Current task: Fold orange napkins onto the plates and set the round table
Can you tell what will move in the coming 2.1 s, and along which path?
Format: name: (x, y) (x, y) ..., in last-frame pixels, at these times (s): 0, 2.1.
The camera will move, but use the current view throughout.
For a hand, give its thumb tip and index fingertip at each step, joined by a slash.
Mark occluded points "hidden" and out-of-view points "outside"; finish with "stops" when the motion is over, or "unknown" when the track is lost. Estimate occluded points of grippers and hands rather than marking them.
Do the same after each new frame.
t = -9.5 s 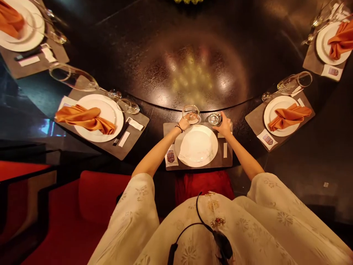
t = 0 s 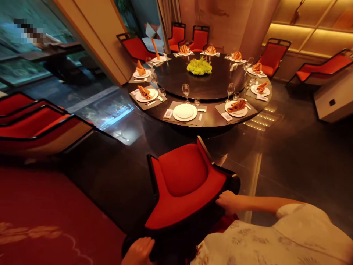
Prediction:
orange armchair with black frame: (185, 188) (280, 142)
left hand: (149, 255)/(157, 244) (289, 173)/(286, 169)

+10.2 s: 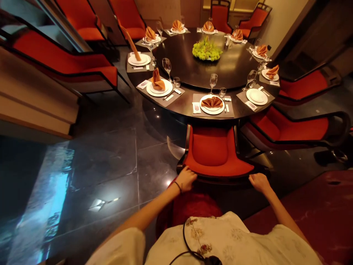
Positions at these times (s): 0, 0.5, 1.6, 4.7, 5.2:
left hand: (196, 185)/(198, 181) (200, 191)/(200, 188) outside unknown
right hand: (249, 175)/(252, 181) (260, 180)/(261, 186) unknown

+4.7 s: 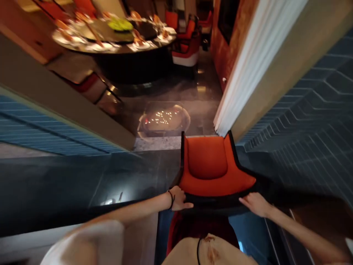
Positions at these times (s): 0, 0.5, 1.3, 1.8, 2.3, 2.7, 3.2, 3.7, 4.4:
orange armchair with black frame: (212, 169) (185, 147) (174, 79) (161, 58) (153, 48) (155, 50) (147, 44) (122, 48) (122, 48)
orange armchair with black frame: (91, 86) (91, 86) (91, 86) (91, 86) (91, 86) (91, 86) (91, 86) (49, 79) (76, 93)
left hand: (195, 207)/(182, 207) (165, 157)/(156, 164) (160, 87)/(157, 94) (151, 61)/(148, 68) (145, 46)/(145, 52) (151, 50)/(151, 55) (143, 45)/(144, 47) (66, 54)/(74, 59) outside

